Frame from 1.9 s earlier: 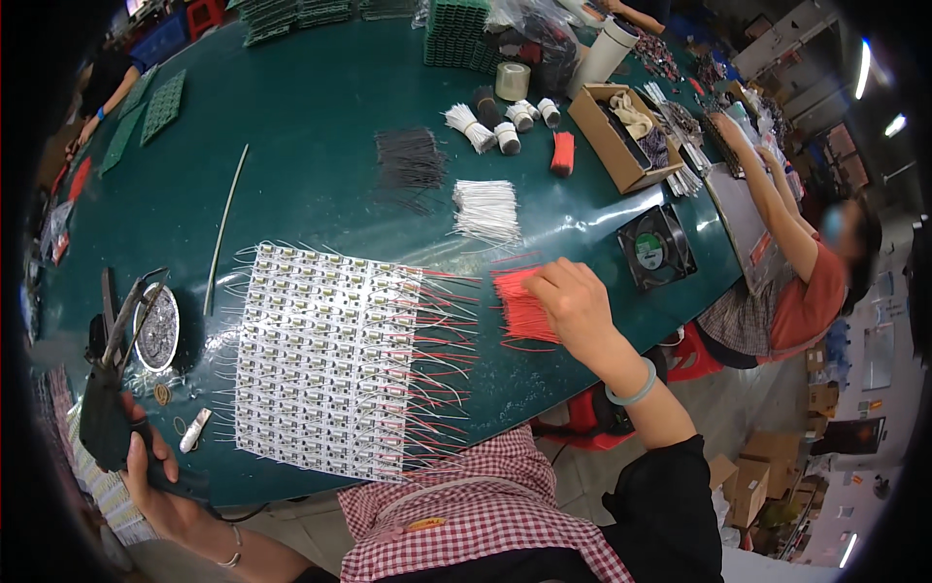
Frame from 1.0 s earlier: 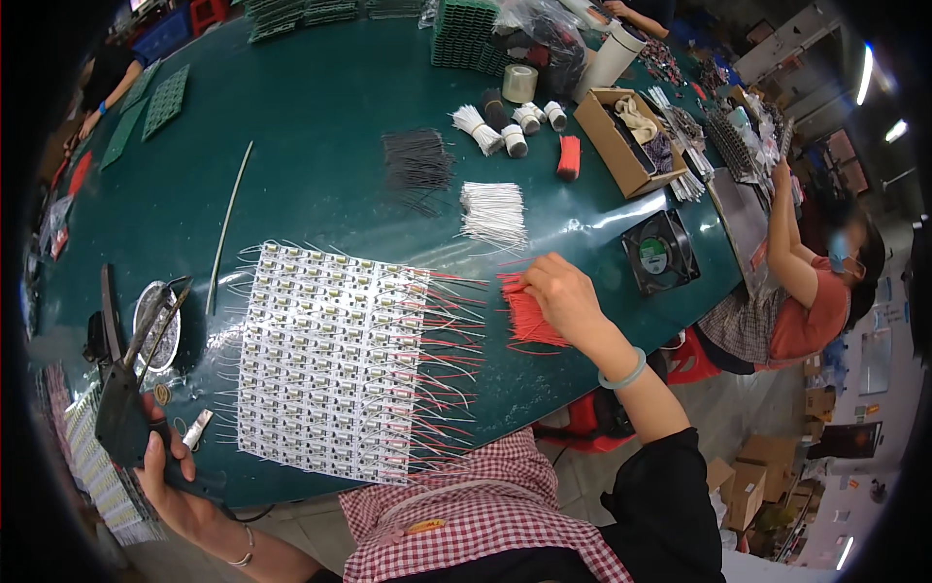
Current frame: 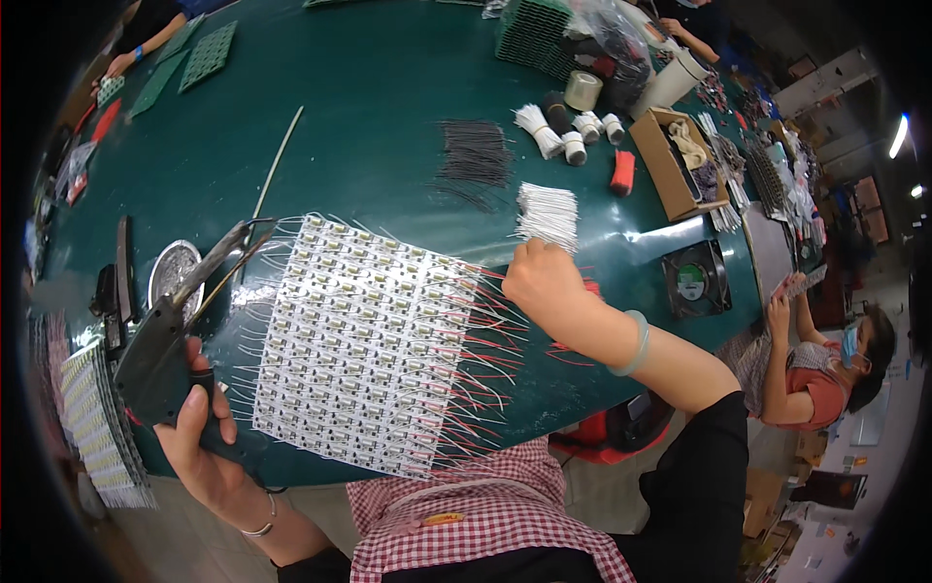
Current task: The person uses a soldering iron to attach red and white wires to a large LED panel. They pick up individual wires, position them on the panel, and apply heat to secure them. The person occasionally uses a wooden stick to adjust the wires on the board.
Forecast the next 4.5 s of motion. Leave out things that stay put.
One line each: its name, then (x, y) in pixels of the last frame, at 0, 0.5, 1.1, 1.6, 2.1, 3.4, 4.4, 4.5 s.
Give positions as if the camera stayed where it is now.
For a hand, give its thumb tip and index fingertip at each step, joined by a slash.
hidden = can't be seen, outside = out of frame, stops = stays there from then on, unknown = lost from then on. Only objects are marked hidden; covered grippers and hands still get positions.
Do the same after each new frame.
dark green soldering gun: (157, 347) (294, 341) (362, 340) (369, 339) (371, 339) (364, 360) stops
small bunch of red wires: (495, 277) (440, 262) (431, 266) (430, 266) (431, 266) (427, 279) stops
left hand: (195, 390)/(172, 339) (330, 380)/(304, 339) (377, 364)/(364, 346) (382, 364)/(374, 348) (383, 364)/(375, 353) (377, 385)/(366, 369) stops
right hand: (533, 283)/(534, 278) (472, 276)/(454, 262) (455, 283)/(443, 261) (454, 285)/(442, 260) (452, 285)/(442, 262) (450, 302)/(436, 274) stops

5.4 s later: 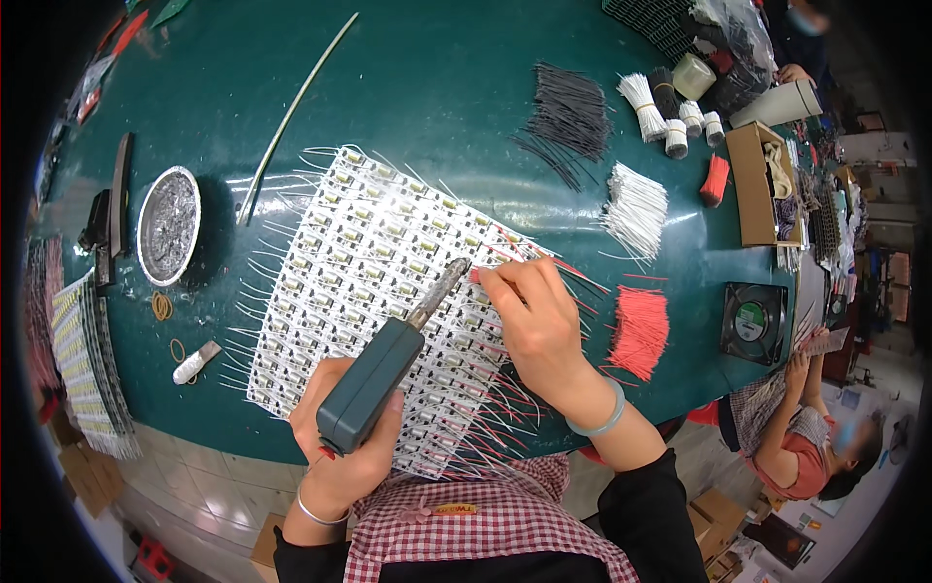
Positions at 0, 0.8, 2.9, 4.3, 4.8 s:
dark green soldering gun: (379, 369) (377, 377) (363, 402) (353, 426) (363, 430)
small bunch of red wires: (476, 271) (476, 270) (468, 309) (459, 323) (452, 328)
left hand: (394, 396)/(382, 375) (392, 401)/(382, 384) (379, 426)/(368, 404) (373, 441)/(360, 423) (375, 448)/(365, 432)
right hand: (500, 304)/(487, 270) (496, 304)/(488, 271) (486, 341)/(477, 308) (478, 352)/(469, 324) (476, 357)/(462, 328)

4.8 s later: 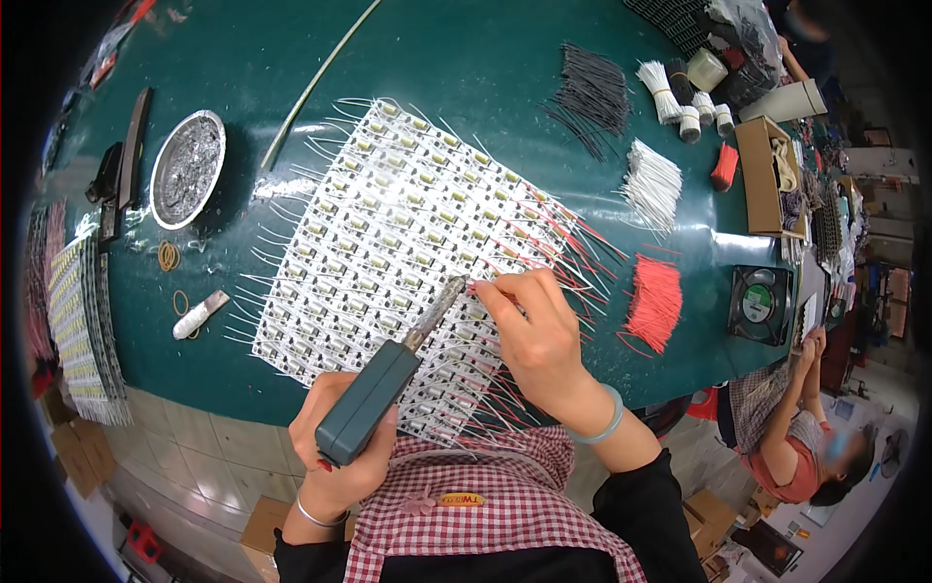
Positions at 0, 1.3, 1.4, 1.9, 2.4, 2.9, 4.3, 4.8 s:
dark green soldering gun: (376, 389) (363, 402) (365, 405) (370, 408) (360, 412) (372, 405) (363, 422) (362, 422)
small bunch of red wires: (475, 284) (469, 302) (467, 302) (464, 303) (465, 303) (464, 303) (455, 320) (453, 319)
left hand: (388, 409)/(378, 391) (379, 421)/(368, 401) (379, 422)/(370, 404) (381, 426)/(372, 411) (377, 429)/(366, 412) (383, 423)/(375, 408) (374, 439)/(365, 422) (374, 439)/(363, 423)
right hand: (498, 317)/(486, 283) (488, 334)/(478, 304) (486, 335)/(477, 305) (489, 335)/(475, 305) (489, 334)/(476, 307) (487, 331)/(477, 303) (476, 348)/(464, 321) (474, 347)/(461, 323)

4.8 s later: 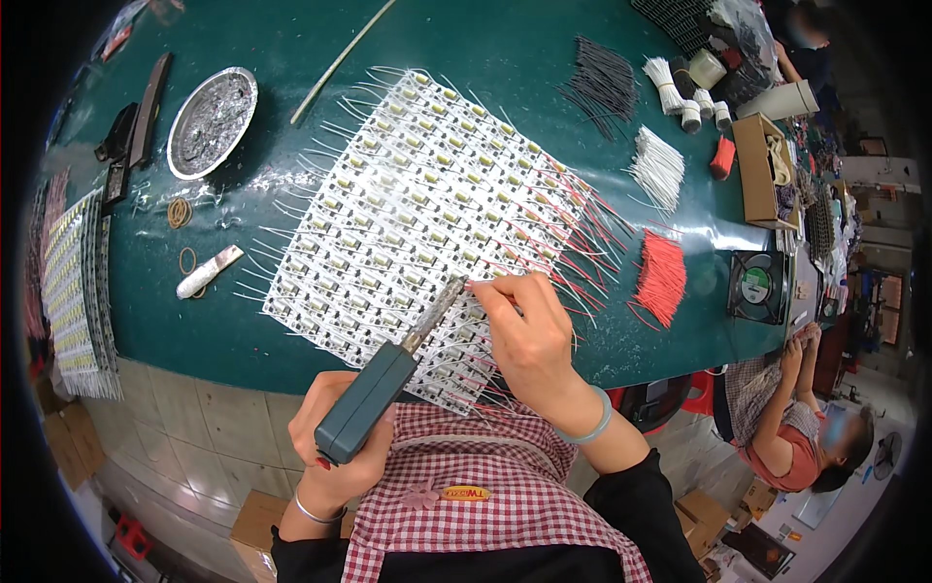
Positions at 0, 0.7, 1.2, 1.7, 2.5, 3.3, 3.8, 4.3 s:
dark green soldering gun: (374, 389) (379, 387) (370, 390) (377, 387) (366, 392) (368, 405) (371, 404) (364, 408)
small bunch of red wires: (472, 283) (471, 283) (472, 281) (473, 284) (475, 283) (464, 301) stops
left hand: (386, 408)/(376, 389) (387, 407)/(380, 394) (385, 408)/(375, 389) (386, 406)/(379, 388) (382, 409)/(373, 388) (379, 422)/(371, 405) stops
right hand: (491, 313)/(481, 285) (491, 313)/(482, 283) (491, 310)/(482, 283) (490, 312)/(483, 287) (492, 310)/(484, 285) (484, 326)/(473, 304) stops

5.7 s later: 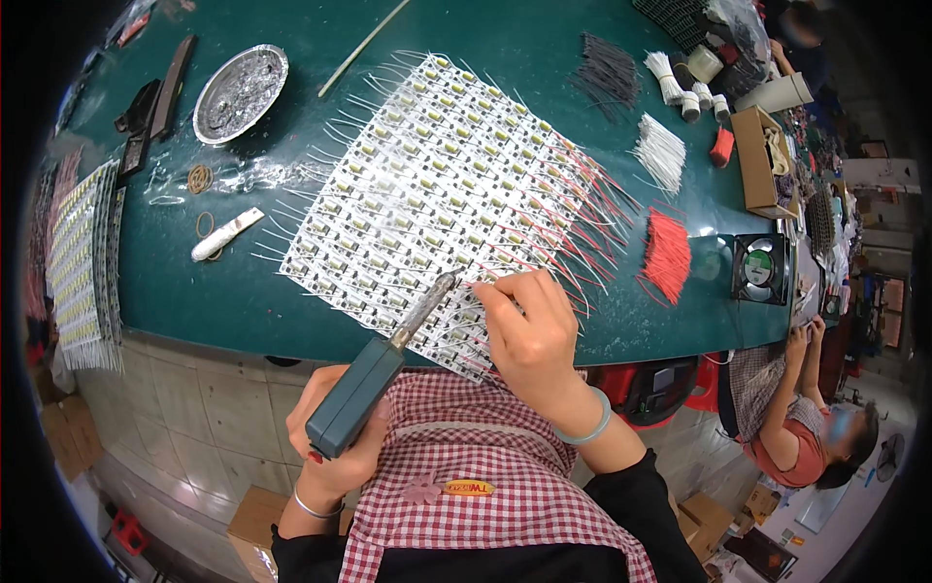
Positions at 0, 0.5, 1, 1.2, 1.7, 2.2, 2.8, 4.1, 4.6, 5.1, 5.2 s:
dark green soldering gun: (364, 383) (374, 384) (366, 390) (363, 392) (357, 402) (363, 402) (350, 406) (275, 367) (162, 249) (167, 239) (168, 237)
small bunch of red wires: (478, 284) (471, 284) (472, 284) (474, 284) (466, 301) (461, 301) (465, 302) hidden hidden hidden hidden
left hand: (383, 403)/(370, 380) (383, 406)/(376, 387) (379, 408)/(372, 391) (379, 410)/(370, 389) (373, 418)/(364, 397) (375, 420)/(367, 404) (370, 421)/(358, 403) (299, 386)/(274, 361) (193, 265)/(186, 253) (196, 291)/(169, 293) (194, 292)/(162, 296)
right hand: (493, 307)/(482, 286) (489, 307)/(478, 289) (487, 308)/(481, 288) (489, 310)/(482, 289) (478, 322)/(470, 304) (474, 321)/(469, 306) (476, 326)/(470, 309) (475, 326)/(471, 314) (599, 292)/(601, 277) (637, 270)/(641, 267) (633, 265)/(638, 262)

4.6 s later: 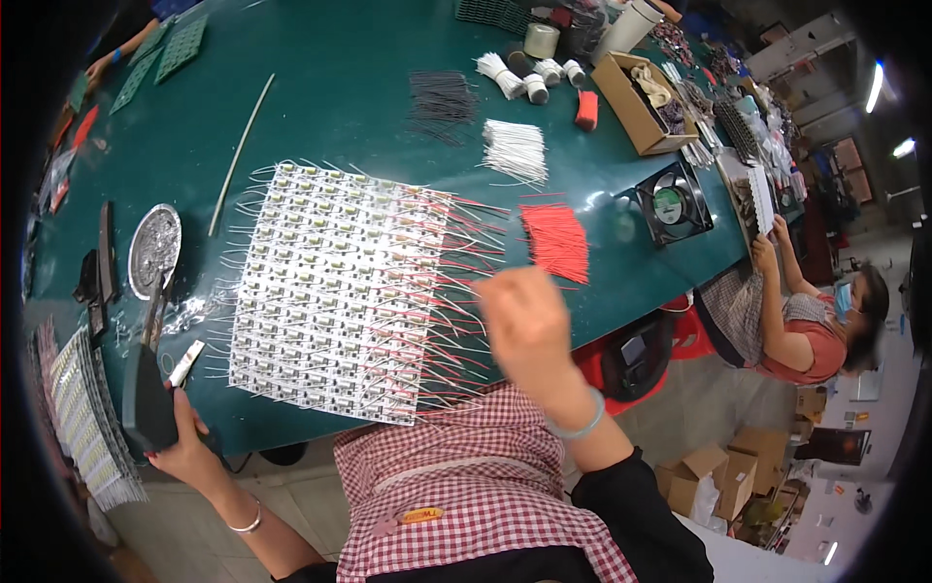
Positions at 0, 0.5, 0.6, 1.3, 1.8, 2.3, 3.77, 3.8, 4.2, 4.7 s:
dark green soldering gun: (147, 383) (148, 375) (148, 373) (150, 362) (177, 458) (192, 476) (326, 482) stops
a few red wires: hidden hidden hidden hidden hidden (526, 258) (371, 377) stops
left hand: (173, 390)/(165, 382) (182, 408)/(164, 415) (182, 409)/(160, 419) (190, 444)/(179, 447) (206, 458)/(192, 447) (229, 475)/(207, 465) (346, 492)/(330, 478) stops
right hand: (490, 308)/(484, 295) (540, 268)/(542, 263) (534, 265)/(538, 260) (521, 228)/(524, 217) (543, 235)/(535, 228) (549, 273)/(546, 272) (393, 389)/(375, 378) stops

